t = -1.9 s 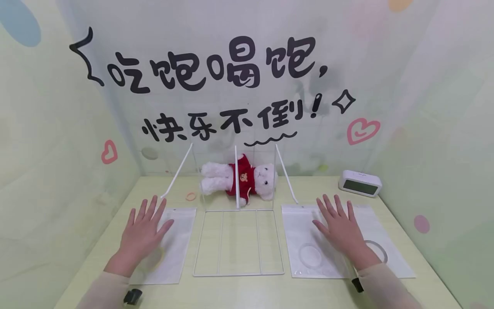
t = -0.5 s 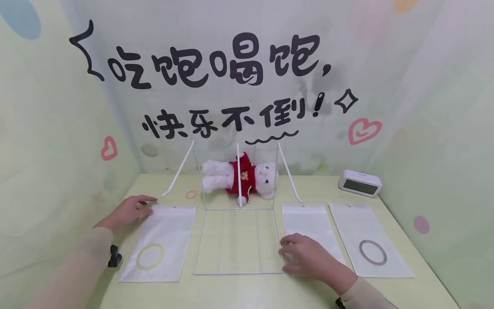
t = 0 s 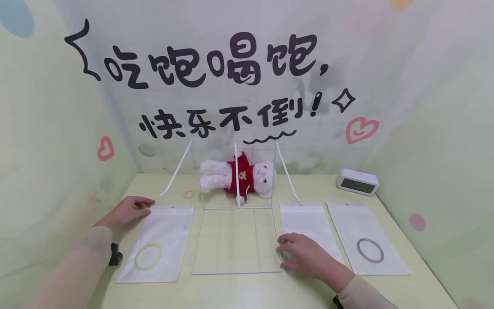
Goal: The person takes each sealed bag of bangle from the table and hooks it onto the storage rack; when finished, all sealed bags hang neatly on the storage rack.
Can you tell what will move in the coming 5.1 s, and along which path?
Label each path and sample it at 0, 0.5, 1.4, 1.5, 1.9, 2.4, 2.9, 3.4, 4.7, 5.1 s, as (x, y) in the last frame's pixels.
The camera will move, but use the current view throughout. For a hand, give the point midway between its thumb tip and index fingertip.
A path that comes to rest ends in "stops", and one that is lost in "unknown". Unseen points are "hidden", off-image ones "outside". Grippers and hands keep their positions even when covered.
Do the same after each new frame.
sealed bag with yellow bangle: (157, 243) (157, 243) (157, 242) (156, 242) (159, 238) (162, 231) (160, 224) (156, 226) (165, 219) (173, 205)
left hand: (151, 209) (151, 209) (139, 205) (138, 206) (134, 200) (126, 198) (117, 199) (104, 197) (122, 186) (133, 174)

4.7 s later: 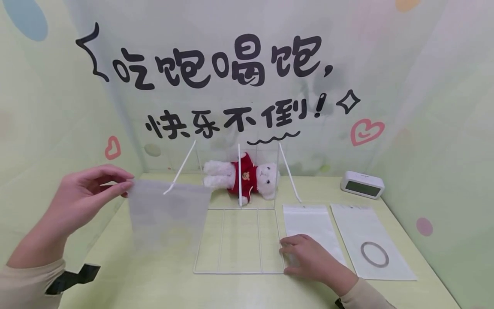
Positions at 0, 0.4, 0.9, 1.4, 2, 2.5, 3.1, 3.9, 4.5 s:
sealed bag with yellow bangle: (168, 217) (177, 204) (186, 191) stops
left hand: (127, 183) (138, 172) (149, 164) (137, 169) (182, 236) (197, 264) stops
right hand: (285, 263) (285, 263) (285, 264) (285, 264) (285, 264) (286, 264) (292, 250) (319, 214) (324, 209)

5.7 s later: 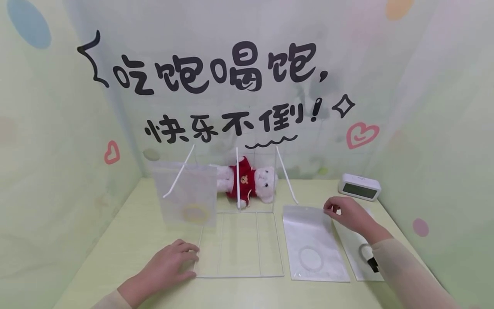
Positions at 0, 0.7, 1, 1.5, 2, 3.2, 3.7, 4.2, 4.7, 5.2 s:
sealed bag with white bangle: (313, 242) (314, 240) (311, 238) (308, 238) (307, 242) (262, 232) (259, 226) (259, 214) (250, 201) (245, 202)
right hand: (327, 214) (331, 213) (328, 211) (328, 211) (324, 218) (278, 205) (269, 197) (266, 185) (265, 174) (281, 167)

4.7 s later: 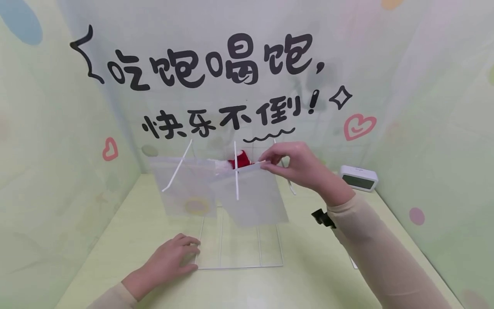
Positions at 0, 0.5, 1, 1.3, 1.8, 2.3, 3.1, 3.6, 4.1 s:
sealed bag with dark bangle: (354, 237) (354, 237) (354, 237) (354, 237) (354, 237) (354, 237) (354, 237) (371, 232) (373, 231)
right hand: (262, 167) (278, 160) (320, 175) (338, 186) (359, 200) (368, 205) (367, 204) (372, 204) (373, 201)

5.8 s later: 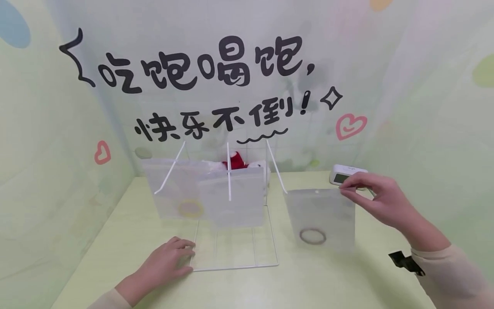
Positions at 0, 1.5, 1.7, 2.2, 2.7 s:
sealed bag with dark bangle: (322, 219) (299, 214) (298, 211) (288, 197) (275, 191)
right hand: (347, 195) (315, 185) (313, 181) (305, 171) (300, 165)

